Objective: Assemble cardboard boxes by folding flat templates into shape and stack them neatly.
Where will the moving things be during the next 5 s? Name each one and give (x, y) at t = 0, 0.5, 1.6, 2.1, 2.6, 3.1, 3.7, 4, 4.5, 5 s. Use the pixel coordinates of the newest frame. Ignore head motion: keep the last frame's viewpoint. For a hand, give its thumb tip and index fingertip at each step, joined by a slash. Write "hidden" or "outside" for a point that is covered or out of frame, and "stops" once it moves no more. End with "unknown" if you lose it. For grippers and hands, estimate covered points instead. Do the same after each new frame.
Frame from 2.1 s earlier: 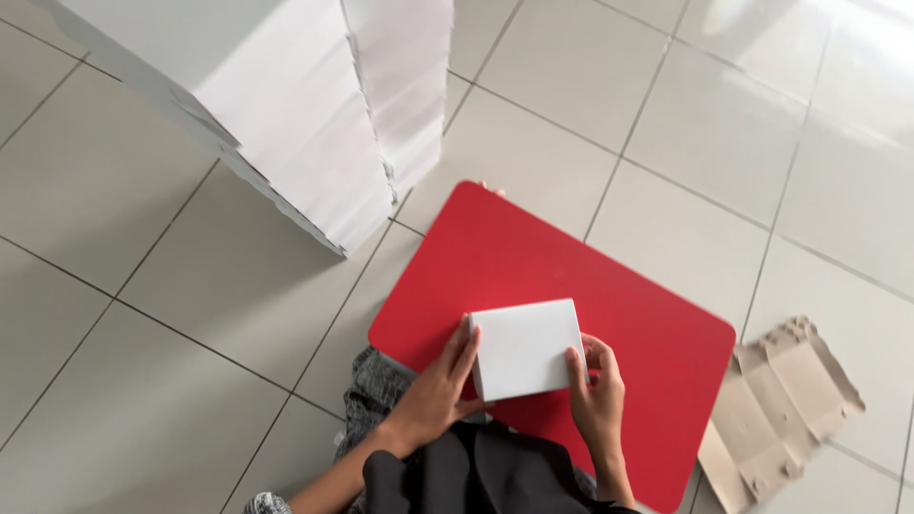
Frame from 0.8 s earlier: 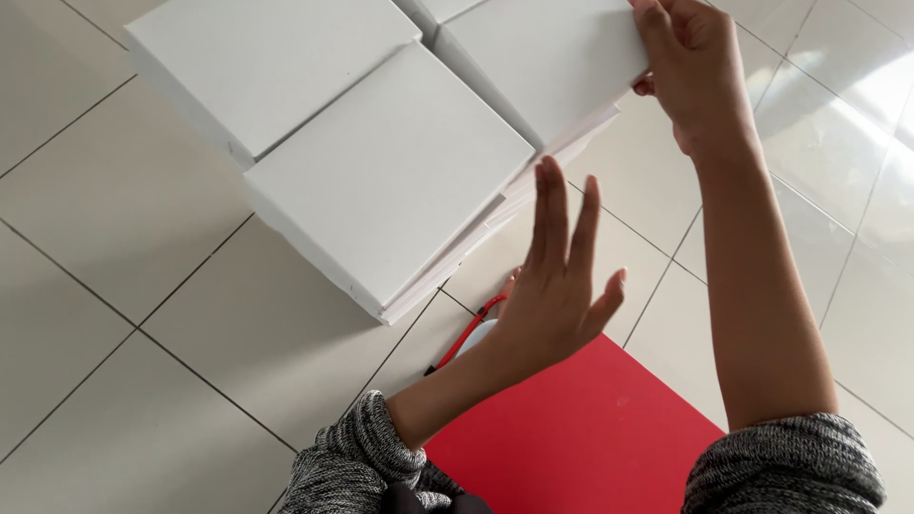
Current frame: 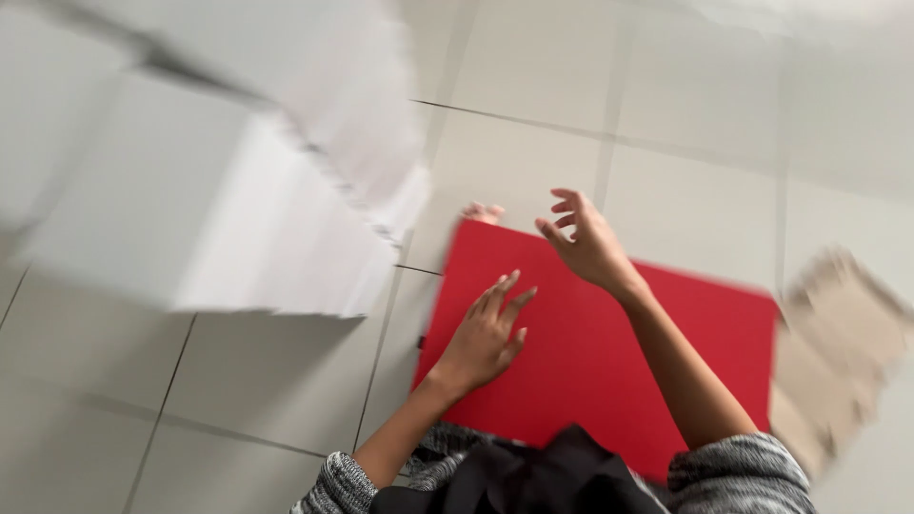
white and brown cardboard box template: (831, 364) (831, 364) (658, 99) (500, 160) (360, 358) (372, 360) (375, 364) (343, 419) (361, 418) (368, 420)
left hand: (521, 333)/(532, 291) (509, 299)/(514, 259) (517, 296)/(514, 273) (536, 342)/(529, 348) outside (427, 472)/(406, 414) (417, 473)/(407, 440) (364, 460)/(353, 448) (378, 365)/(321, 351) (380, 363)/(336, 340)
right hand: (541, 227)/(555, 195) (549, 212)/(556, 179) (719, 128)/(709, 131) (596, 258)/(587, 263) (410, 431)/(409, 430) (433, 420)/(411, 396) (463, 451)/(432, 430) (447, 395)/(437, 395) (418, 339)/(398, 307) (363, 357)/(360, 324)

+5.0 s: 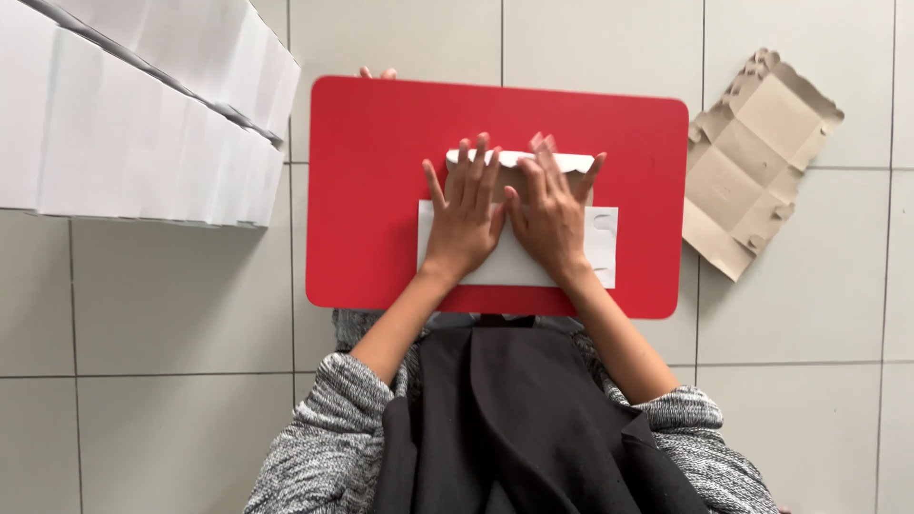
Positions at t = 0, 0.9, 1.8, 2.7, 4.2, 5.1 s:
white and brown cardboard box template: (517, 218) (520, 225) (516, 165) (500, 164) (480, 203) (458, 185)
left hand: (510, 202)/(499, 153) (491, 172)/(493, 151) (595, 213)/(569, 203) (554, 213)/(568, 198) (430, 212)/(448, 161) (509, 257)/(526, 207)
right hand: (503, 186)/(519, 157) (581, 185)/(617, 148) (597, 198)/(609, 206) (570, 208)/(581, 215) (541, 205)/(555, 195) (543, 211)/(536, 211)

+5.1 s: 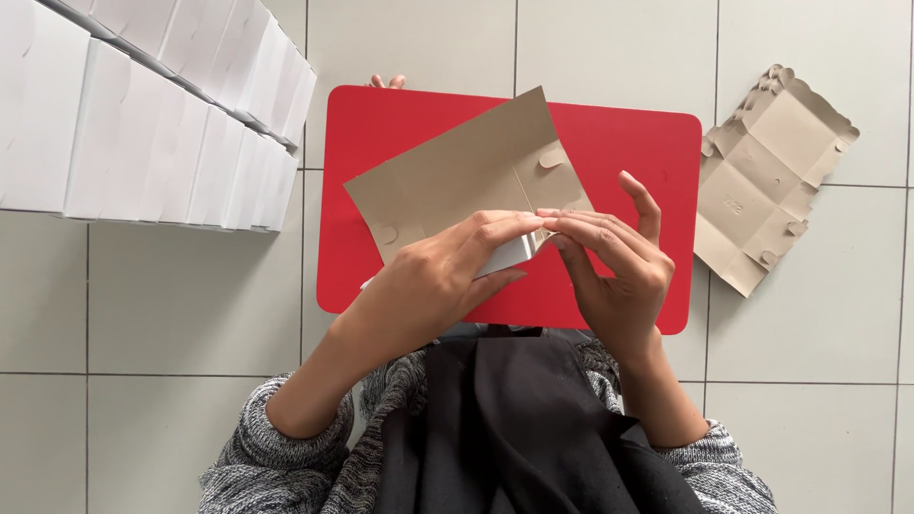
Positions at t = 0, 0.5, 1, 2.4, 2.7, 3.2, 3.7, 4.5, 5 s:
white and brown cardboard box template: (471, 200) (476, 201) (487, 196) (484, 180) (481, 176) (477, 174) (454, 182) (458, 192) (457, 196)
left hand: (520, 272)/(539, 224) (524, 283)/(547, 228) (531, 284)/(551, 228) (485, 323)/(485, 237) (514, 269)/(516, 230) (494, 260)/(517, 224) (501, 249)/(509, 228) (494, 243)/(492, 244) (510, 257)/(507, 251)
right hand: (555, 227)/(547, 227) (562, 230)/(557, 236) (564, 230)/(554, 236) (471, 314)/(474, 300) (575, 230)/(578, 202) (626, 140)/(627, 163) (525, 255)/(537, 270) (550, 251)/(561, 261) (527, 253)/(532, 263)

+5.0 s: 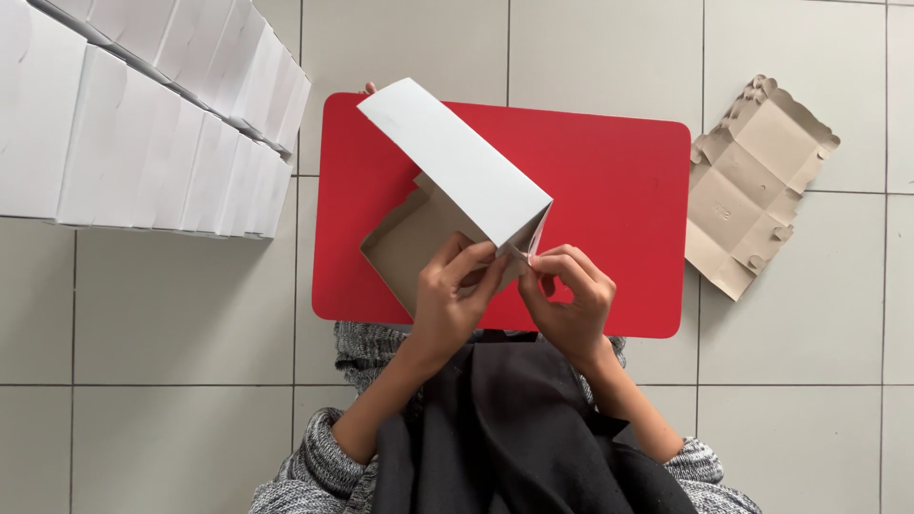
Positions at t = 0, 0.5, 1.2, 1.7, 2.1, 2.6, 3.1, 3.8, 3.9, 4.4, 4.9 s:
white and brown cardboard box template: (454, 200) (433, 201) (454, 193) (449, 194) (430, 211) (440, 209) (432, 199) (504, 239) (500, 237) (502, 229) (511, 229)
left hand: (507, 259)/(504, 254) (512, 271)/(512, 243) (506, 272)/(512, 246) (490, 257)/(497, 232) (495, 248)/(497, 233) (504, 254)/(506, 245) (496, 254)/(495, 239) (524, 339)/(543, 260) (557, 339)/(559, 260) (449, 205)/(508, 215) (470, 200)/(486, 214)
right hand: (524, 256)/(529, 266) (514, 248)/(516, 245) (538, 230)/(546, 225) (531, 233)/(532, 235) (520, 249)/(519, 249) (514, 255)/(515, 256) (514, 252)/(524, 245) (586, 269)/(601, 242) (576, 261)/(602, 243) (571, 240)/(591, 223) (592, 229)/(591, 216)

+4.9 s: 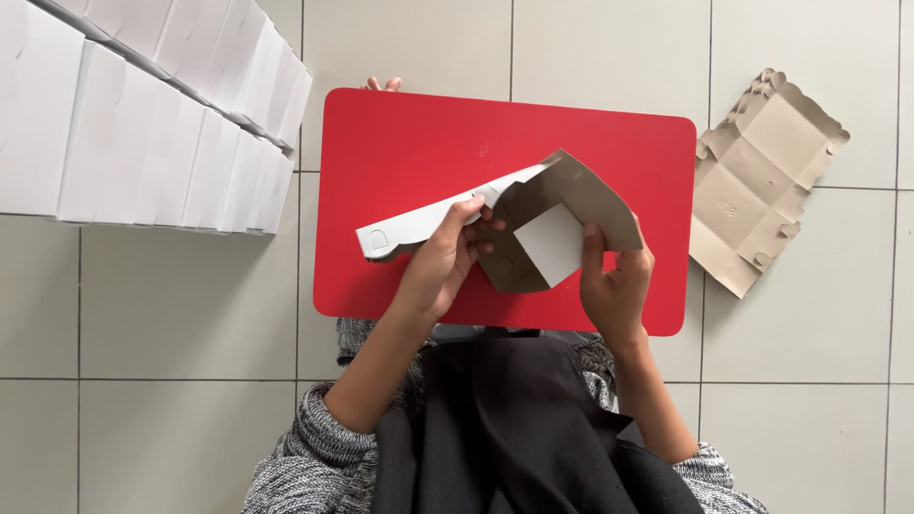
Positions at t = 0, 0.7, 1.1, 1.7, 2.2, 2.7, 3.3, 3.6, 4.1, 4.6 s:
white and brown cardboard box template: (514, 224) (488, 236) (486, 247) (489, 251) (482, 249) (490, 242) (481, 241) (484, 235) stops
left hand: (473, 195)/(489, 209) (499, 225)/(488, 220) (510, 249)/(483, 227) (511, 248)/(490, 231) (504, 245)/(495, 226) (537, 284)/(539, 253) (519, 262)/(526, 266) (514, 259)/(521, 257) (517, 250)/(523, 255) (510, 248)/(521, 253)
right hand: (596, 225)/(595, 212) (500, 315)/(529, 211) (509, 249)/(529, 229) (529, 238)/(533, 244) (507, 243)/(506, 237) (517, 244)/(520, 206) (507, 268)/(526, 230) (529, 269)/(544, 262) (543, 249)/(547, 262) (527, 262)/(532, 263)

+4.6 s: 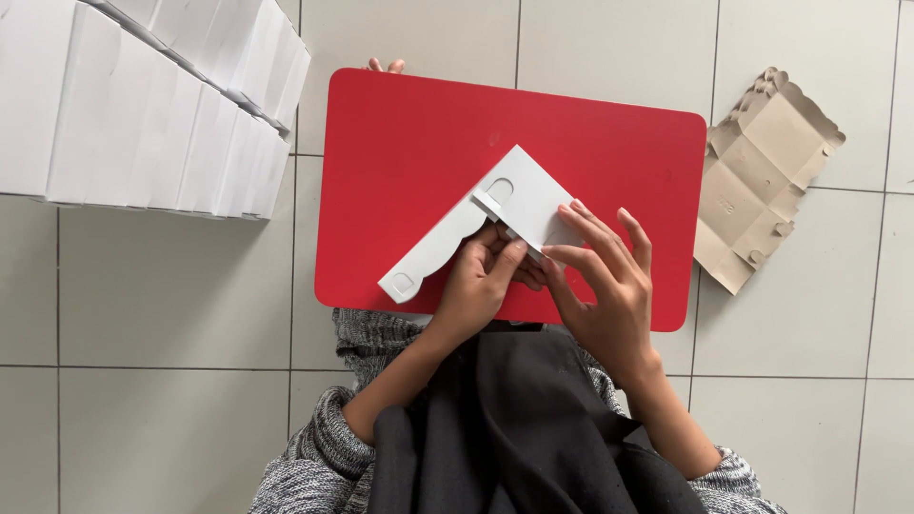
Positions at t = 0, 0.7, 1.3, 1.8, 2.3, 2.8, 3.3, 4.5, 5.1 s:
white and brown cardboard box template: (497, 221) (503, 248) (537, 282) (521, 245) (506, 203) (498, 208) (491, 176) outside outside
left hand: (521, 242)/(531, 247) (322, 210)/(346, 182) (504, 280)/(502, 205) (487, 251)/(493, 195) (512, 281)/(504, 176) (483, 227)/(444, 170) (459, 191)/(418, 144) (440, 16)/outside (469, 13)/outside
right hand: (541, 257)/(546, 259) (613, 206)/(607, 206) (546, 251)/(581, 184) (528, 320)/(525, 262) (543, 272)/(570, 213) (549, 228)/(565, 202) (541, 202)/(545, 183) (485, 18)/(494, 16) (611, 36)/(614, 1)

